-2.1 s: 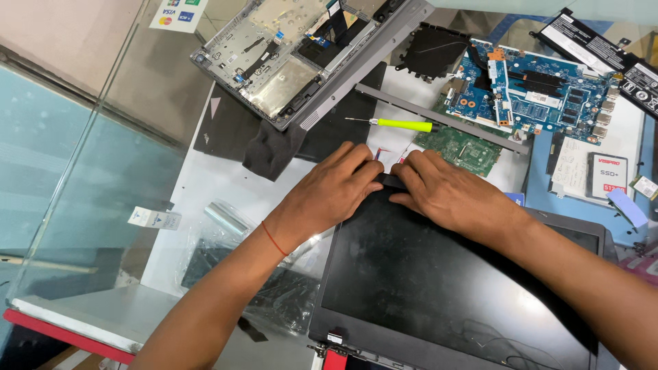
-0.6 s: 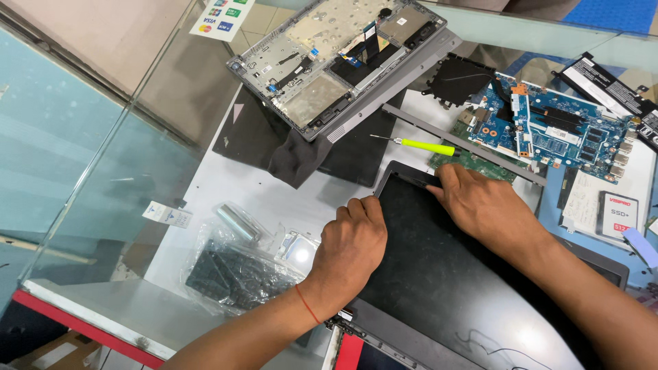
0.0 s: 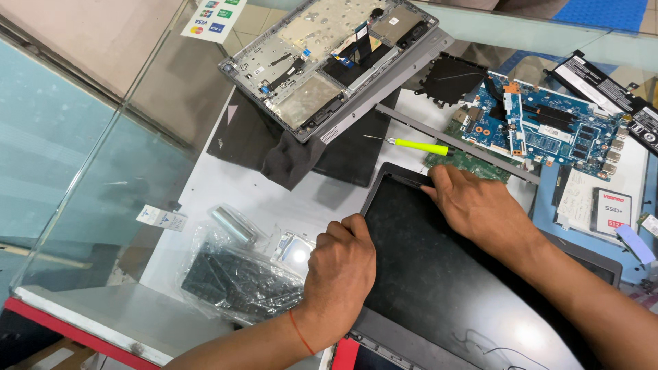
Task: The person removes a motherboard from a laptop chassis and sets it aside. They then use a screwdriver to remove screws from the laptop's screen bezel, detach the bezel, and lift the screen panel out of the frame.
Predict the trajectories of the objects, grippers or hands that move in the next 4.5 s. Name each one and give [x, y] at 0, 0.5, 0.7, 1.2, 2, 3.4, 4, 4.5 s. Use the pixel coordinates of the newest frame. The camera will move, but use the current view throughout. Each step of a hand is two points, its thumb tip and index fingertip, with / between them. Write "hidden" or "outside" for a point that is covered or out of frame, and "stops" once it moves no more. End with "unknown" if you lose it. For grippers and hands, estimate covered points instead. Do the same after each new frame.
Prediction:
laptop screen assembly: [475, 286] [471, 289] [471, 289] [468, 294] [466, 287] [474, 282] [472, 289] [460, 293]
dark gray plastic screen bezel: [445, 360] [441, 358] [444, 360] [451, 366] [437, 359] [441, 346] [443, 350] [437, 359]
left hand: [340, 242]/[340, 235] [341, 255]/[334, 267] [328, 269]/[330, 267] [343, 268]/[326, 269] [334, 326]/[313, 287] [333, 284]/[323, 258] [529, 229]/[537, 205] [538, 238]/[522, 219]
right hand: [424, 193]/[443, 188] [423, 192]/[444, 190] [421, 190]/[443, 188] [420, 190]/[443, 188] [424, 193]/[442, 185] [469, 199]/[478, 183] [578, 260]/[582, 234] [537, 242]/[542, 228]

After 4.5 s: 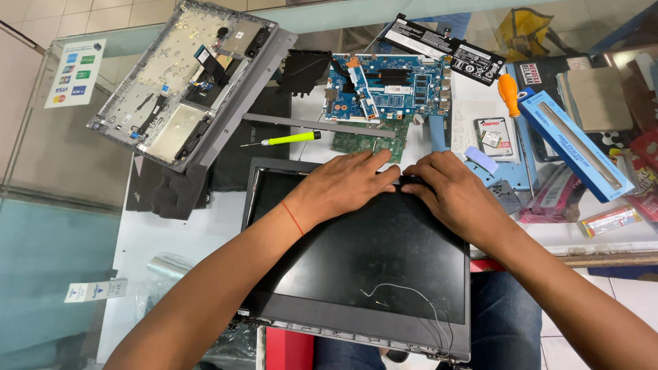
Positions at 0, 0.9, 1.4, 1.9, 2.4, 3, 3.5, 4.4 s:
laptop screen assembly: [358, 255] [340, 254] [333, 254] [333, 255] [335, 253] [334, 252] [332, 254] [337, 251]
dark gray plastic screen bezel: [352, 320] [341, 318] [337, 318] [337, 320] [338, 318] [338, 319] [337, 319] [343, 314]
left hand: [395, 185]/[385, 173] [370, 180]/[361, 171] [371, 177]/[364, 170] [374, 180]/[366, 168] [385, 175]/[382, 167] [377, 171]/[384, 161] [419, 207]/[422, 209] [439, 233]/[438, 244]
right hand: [405, 188]/[407, 174] [386, 175]/[391, 166] [385, 175]/[389, 165] [394, 177]/[406, 165] [401, 179]/[403, 166] [420, 182]/[431, 162] [435, 208]/[440, 206] [453, 239]/[453, 239]

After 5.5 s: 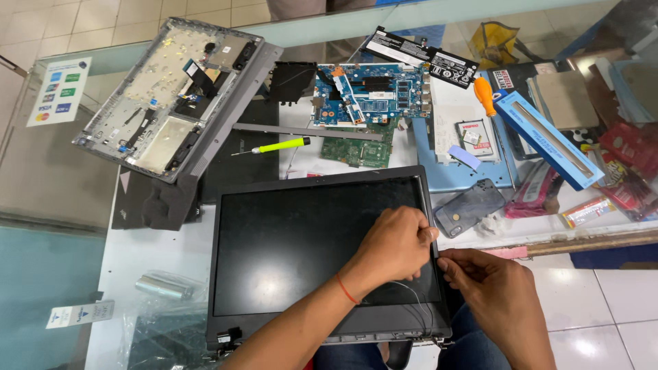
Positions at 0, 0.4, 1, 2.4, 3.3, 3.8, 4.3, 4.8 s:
laptop screen assembly: [327, 257] [327, 260] [315, 243] [314, 241] [311, 243] [310, 235] stops
dark gray plastic screen bezel: [331, 324] [329, 324] [328, 303] [327, 303] [323, 304] [320, 300] stops
left hand: [430, 233]/[423, 254] [442, 257]/[432, 278] [429, 236]/[424, 251] [431, 260]/[424, 270] [426, 267]/[425, 271] [431, 271]/[415, 281] [409, 285]/[401, 267] [417, 283]/[401, 278]
right hand: [444, 265]/[441, 258] [444, 271]/[440, 265] [438, 278]/[435, 255] [437, 277]/[432, 250] [442, 300]/[437, 258] [435, 298]/[430, 264] [438, 298]/[435, 268] [440, 289]/[428, 277]

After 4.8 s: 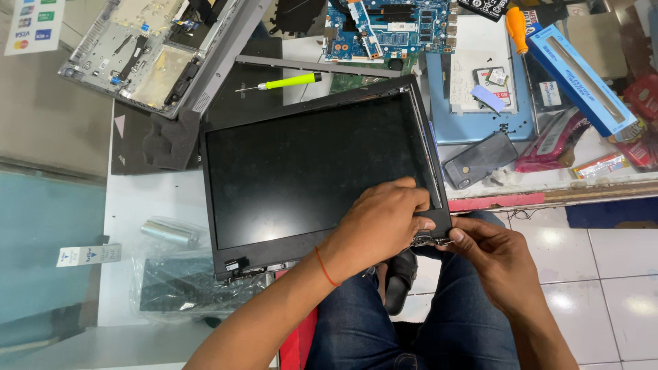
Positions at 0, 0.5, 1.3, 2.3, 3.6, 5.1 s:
laptop screen assembly: [323, 180] [324, 177] [324, 177] [334, 180] stops
dark gray plastic screen bezel: [333, 241] [332, 240] [331, 241] [342, 246] [346, 249] [349, 247]
left hand: [430, 226]/[414, 221] [401, 231]/[391, 229] [413, 241]/[387, 229] [414, 239]/[385, 235] [407, 242]/[373, 239] [374, 256]/[334, 249]
right hand: [452, 233]/[440, 222] [448, 232]/[439, 227] [441, 223]/[432, 231] [453, 222]/[443, 233] [438, 224]/[430, 234] [446, 221]/[441, 231]

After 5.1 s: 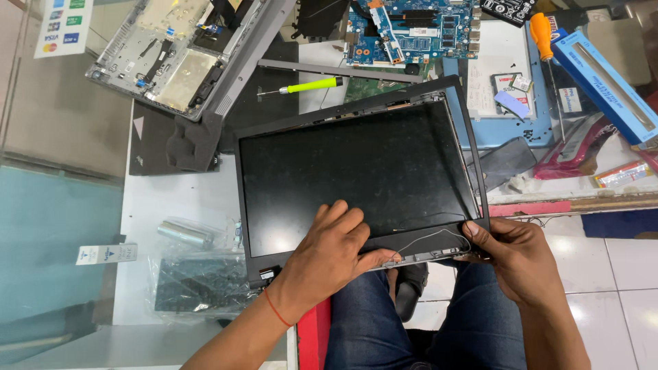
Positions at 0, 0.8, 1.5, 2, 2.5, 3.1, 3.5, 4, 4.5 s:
laptop screen assembly: [357, 185] [372, 178] [368, 184] [367, 182] [363, 187] [362, 187] [359, 190] [357, 192] [366, 191]
dark gray plastic screen bezel: [368, 250] [383, 242] [381, 244] [389, 242] [383, 249] [382, 250] [379, 244] [409, 203] outside
left hand: [395, 260]/[354, 251] [303, 207]/[290, 218] [259, 208]/[220, 221] [263, 241]/[249, 244] [257, 245]/[255, 239] [262, 244]/[255, 242] [260, 238]/[256, 238] [255, 222]/[256, 216] [259, 204]/[254, 214]
right hand: [468, 226]/[462, 236] [488, 221]/[491, 215] [336, 267]/[333, 234] [342, 262]/[342, 236] [295, 255]/[304, 254] [288, 257]/[299, 257] [285, 248]/[301, 253] [308, 194]/[322, 177] [619, 54]/[633, 48]

